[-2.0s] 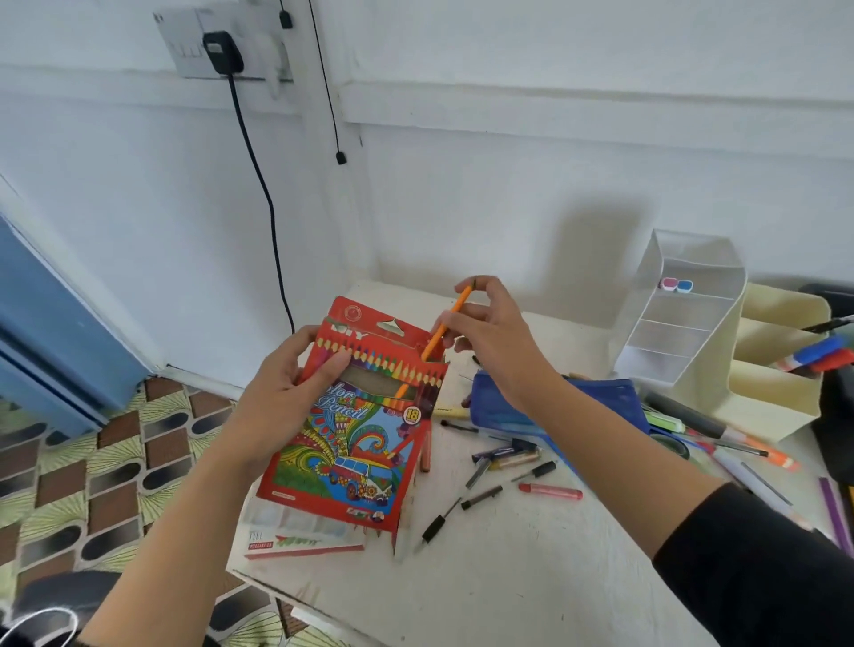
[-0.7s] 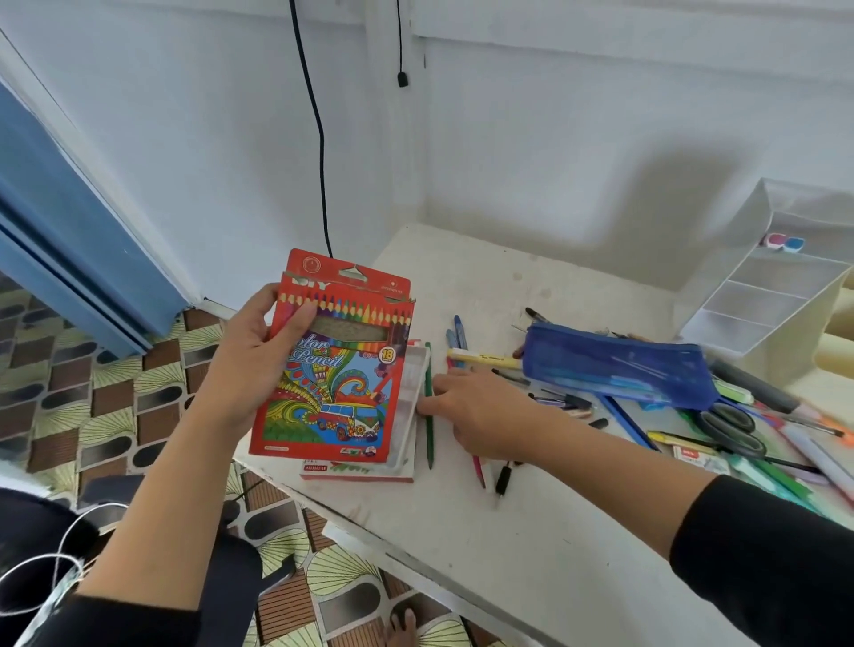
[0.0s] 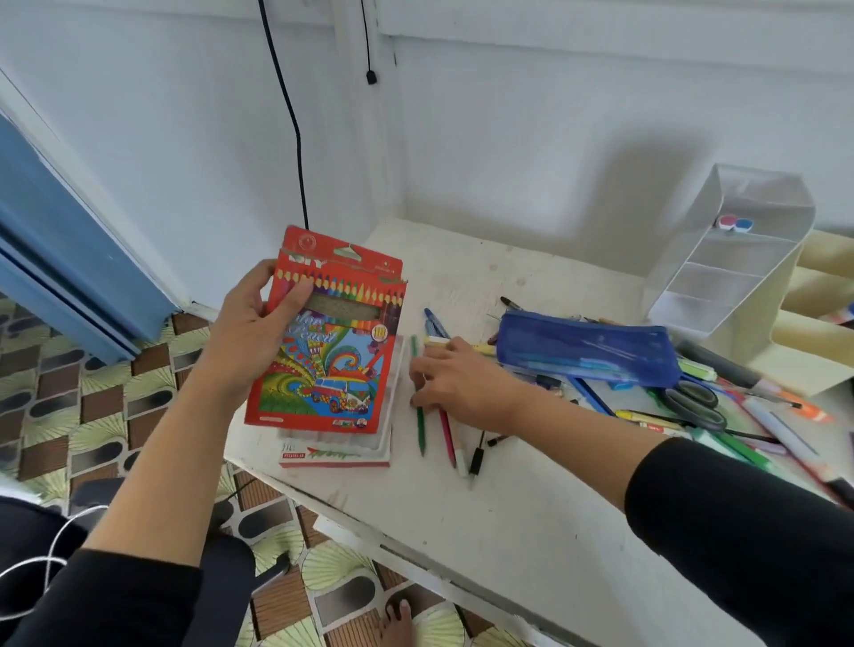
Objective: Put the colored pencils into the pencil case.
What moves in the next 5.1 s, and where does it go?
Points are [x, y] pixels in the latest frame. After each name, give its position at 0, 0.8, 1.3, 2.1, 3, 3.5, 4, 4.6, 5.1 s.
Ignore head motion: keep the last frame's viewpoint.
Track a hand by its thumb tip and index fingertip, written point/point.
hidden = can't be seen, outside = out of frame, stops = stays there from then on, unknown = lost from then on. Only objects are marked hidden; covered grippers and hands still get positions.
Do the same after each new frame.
red colored pencil box: [328, 334] [389, 349] [411, 339] [361, 336] [343, 338] [351, 314] [341, 325] [430, 324] [473, 326]
green colored pencil: [418, 396] [535, 241] [538, 222] [453, 256] hidden hidden hidden hidden hidden
pink colored pencil: [446, 430] [446, 430] [446, 430] [446, 430] [446, 430] [425, 395] [428, 335] [629, 245] [680, 240]
left hand: [311, 279]/[312, 274] [384, 288]/[384, 279] [409, 281]/[410, 272] [350, 272]/[352, 261] [329, 279]/[330, 271] [342, 256]/[339, 249] [329, 267]/[330, 260] [445, 264]/[445, 255] [498, 266]/[496, 260]
right hand: [423, 402]/[407, 401] [544, 246]/[539, 246] [522, 235]/[521, 233] [444, 256]/[454, 250] [444, 415]/[419, 402] [432, 406]/[401, 390] [434, 350]/[425, 341] [600, 269]/[594, 248] [630, 253]/[621, 257]

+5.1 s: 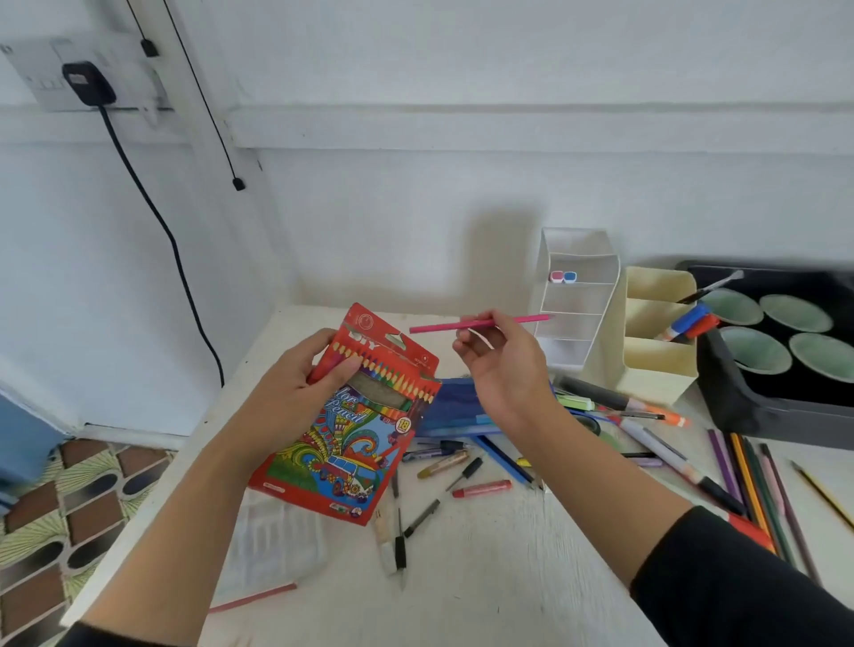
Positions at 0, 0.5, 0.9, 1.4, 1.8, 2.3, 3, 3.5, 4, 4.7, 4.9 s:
red colored pencil box: [348, 416] [415, 414] [496, 418] [592, 431] [618, 442] [629, 461] [606, 458] [591, 443] [580, 433] [580, 451] [581, 450]
pink colored pencil: [480, 323] [520, 344] [640, 351] [744, 413] hidden hidden hidden hidden hidden hidden hidden
brown colored pencil: hidden hidden hidden [801, 585] [801, 585] [801, 585] [729, 554] [710, 543] [707, 454] [686, 350] [689, 350]
left hand: [361, 354]/[361, 346] [429, 347]/[429, 337] [507, 349]/[496, 336] [591, 361]/[578, 350] [613, 375]/[598, 362] [630, 395]/[613, 383] [598, 395]/[595, 386] [586, 384]/[576, 371] [573, 374]/[568, 363] [595, 382]/[587, 373] [596, 380]/[590, 371]
right hand: [485, 315]/[476, 322] [486, 331]/[483, 342] [549, 333]/[539, 365] [645, 338]/[625, 340] [677, 369]/[665, 367] [743, 437]/[738, 437] [716, 566]/[704, 549] [694, 545]/[689, 521] [700, 463]/[694, 470] [651, 353]/[647, 355] [656, 353]/[640, 364]

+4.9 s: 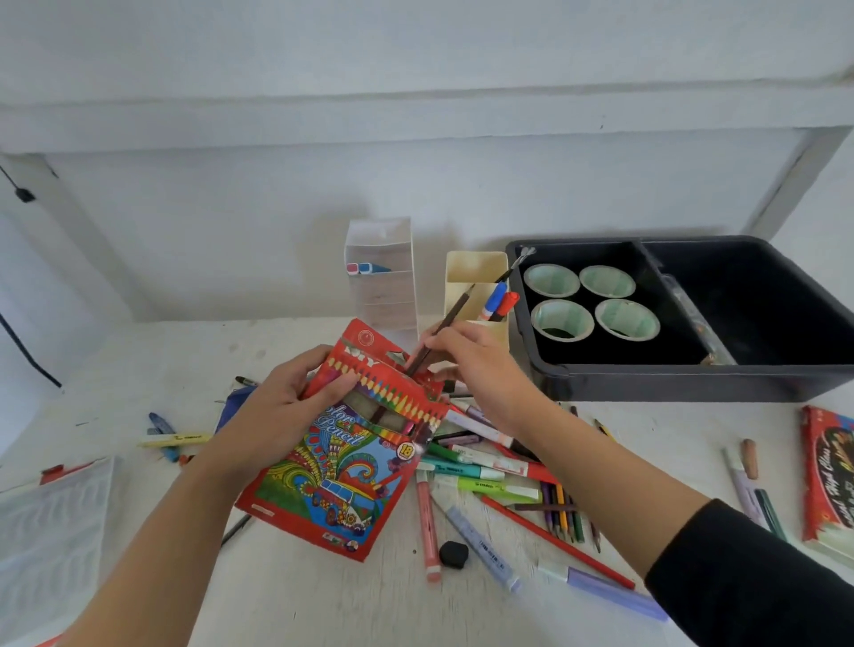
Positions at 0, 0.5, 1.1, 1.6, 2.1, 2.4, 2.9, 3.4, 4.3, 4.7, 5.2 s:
red colored pencil box: [343, 443] [368, 438] [381, 475] [376, 494] [387, 476] [390, 473] [396, 466] [391, 463] [339, 478] [338, 457] [352, 457]
brown colored pencil: [439, 331] [448, 354] [451, 390] hidden hidden hidden hidden hidden hidden hidden hidden
red and dark brown pencil pair: [555, 542] [555, 542] [555, 542] [555, 542] [555, 542] [554, 539] [564, 532] [545, 515] [454, 345] [437, 347] [443, 343]
left hand: [354, 370]/[360, 362] [371, 368]/[374, 354] [383, 401]/[381, 378] [378, 414]/[375, 392] [380, 405]/[379, 387] [383, 401]/[383, 383] [392, 397]/[390, 381] [386, 394]/[384, 379] [357, 401]/[362, 380] [350, 384]/[353, 365] [367, 382]/[371, 360]
right hand: [432, 336]/[418, 348] [458, 344]/[453, 343] [443, 391]/[446, 382] [450, 398]/[450, 422] [525, 538]/[538, 535] [549, 530]/[550, 527] [544, 511]/[527, 491] [526, 498]/[519, 486] [474, 333]/[464, 330] [441, 333]/[443, 339] [430, 343]/[433, 340]

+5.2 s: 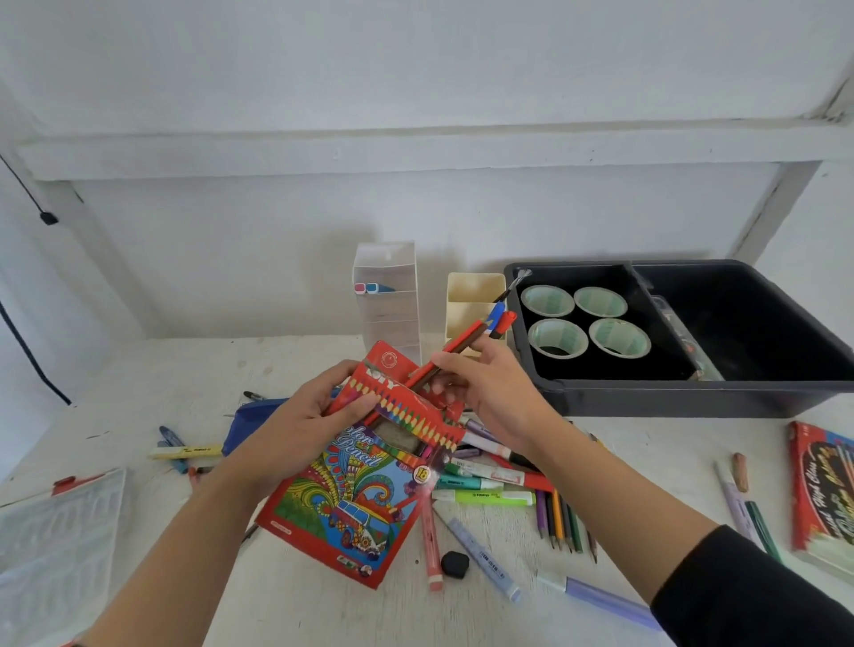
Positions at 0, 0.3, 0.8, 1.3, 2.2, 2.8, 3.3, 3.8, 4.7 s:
red colored pencil box: [359, 466] [347, 471] [356, 481] [365, 473] [399, 470] [427, 464] [428, 463] [406, 458] [394, 462]
red and dark brown pencil pair: [447, 355] [450, 369] [451, 381] [439, 383] hidden hidden hidden hidden hidden
purple colored pencil: [542, 510] [542, 510] [542, 510] [542, 510] [542, 510] [542, 510] [542, 510] [540, 442] [471, 372]
left hand: [375, 394]/[378, 374] [368, 394]/[373, 377] [368, 402]/[377, 386] [383, 400]/[397, 397] [394, 388]/[405, 384] [422, 388]/[430, 390] [422, 387]/[429, 389] [399, 384]/[405, 382] [399, 384]/[405, 379]
right hand: [433, 358]/[436, 355] [439, 371]/[441, 372] [445, 375]/[446, 379] [428, 383]/[429, 380] [467, 396]/[467, 400] [549, 518]/[525, 516] [543, 517]/[512, 517] [546, 481]/[522, 479] [501, 345]/[496, 344]

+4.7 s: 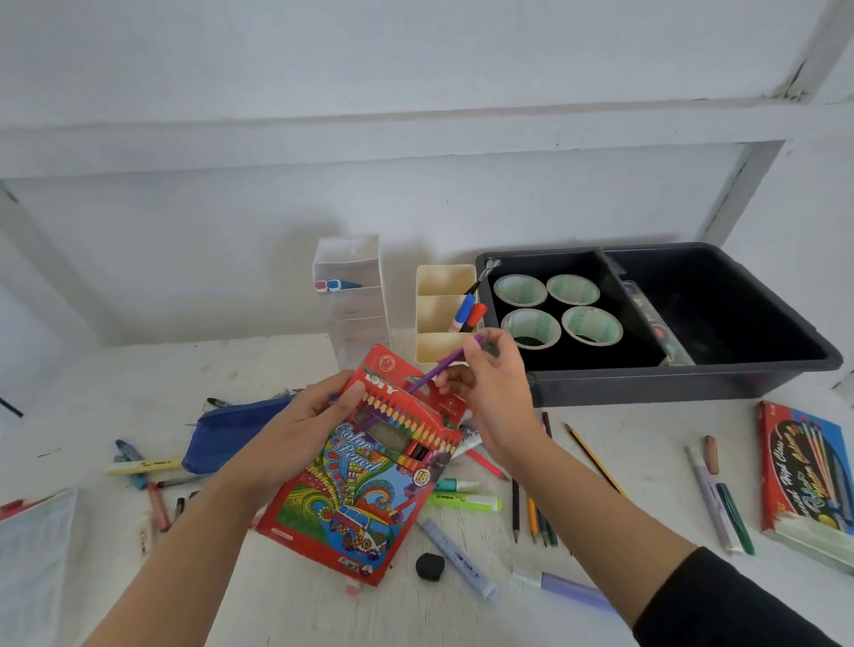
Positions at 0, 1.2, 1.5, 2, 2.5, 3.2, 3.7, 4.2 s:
red colored pencil box: [360, 467] [360, 446] [362, 448] [354, 459] [349, 474] [371, 475] [395, 478] [408, 468]
neon coral colored pencil: [484, 463] [484, 463] [489, 445] [483, 376] [419, 394] hidden hidden hidden
black colored pencil: [515, 500] [515, 500] [515, 500] [515, 500] [515, 500] [515, 500] [515, 500] [544, 461]
left hand: [362, 386]/[370, 380] [347, 375]/[360, 372] [348, 380]/[360, 377] [352, 385]/[360, 377] [349, 392]/[360, 385] [365, 393]/[374, 388] [385, 399]/[393, 397] [395, 393]/[402, 389]
right hand: [469, 339]/[464, 339] [489, 477]/[499, 475] [491, 449]/[496, 459] [545, 327]/[533, 341] [464, 339]/[453, 348] [436, 392]/[447, 410] [536, 518]/[498, 515] [518, 504]/[508, 507]

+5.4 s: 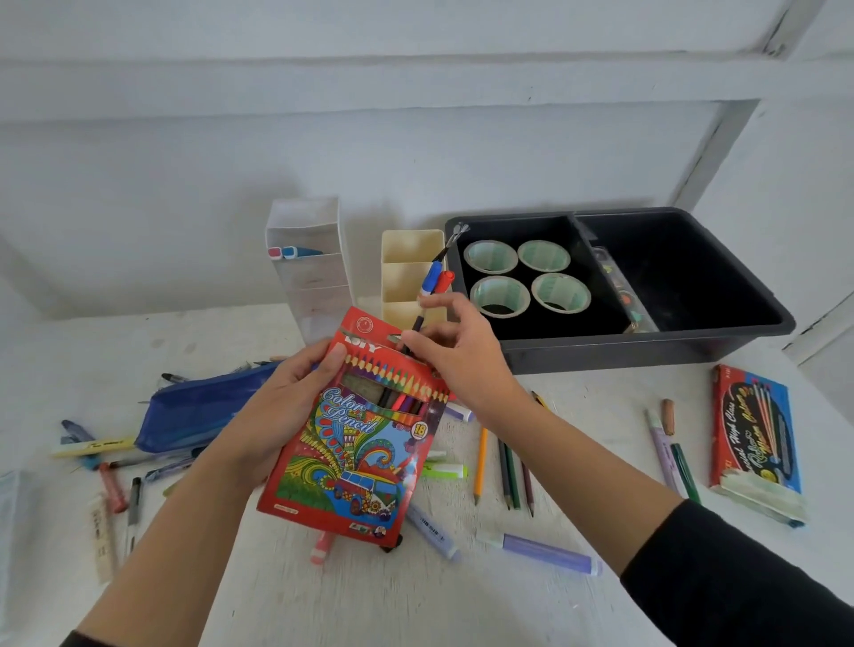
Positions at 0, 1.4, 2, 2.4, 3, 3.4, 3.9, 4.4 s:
red colored pencil box: [355, 430] [379, 426] [347, 447] [368, 446] [400, 432] [386, 437] [364, 435] [347, 437]
yellow-orange colored pencil: [480, 456] [503, 443] [441, 328] [406, 352] hidden hidden hidden hidden
gray colored pencil: [504, 467] [504, 467] [504, 467] [504, 467] [504, 467] [498, 442] [485, 428] [476, 337]
left hand: [345, 346]/[355, 343] [365, 351]/[374, 349] [332, 366]/[339, 365] [356, 363]/[365, 360] [386, 354]/[396, 352] [372, 361]/[382, 364] [344, 359]/[353, 359] [335, 359]/[342, 357]
right hand: [407, 329]/[422, 314] [490, 449]/[478, 455] [469, 312]/[466, 315] [398, 345]/[409, 322] [470, 346]/[472, 354] [503, 485]/[481, 482] [487, 430]/[464, 425] [528, 310]/[525, 306]

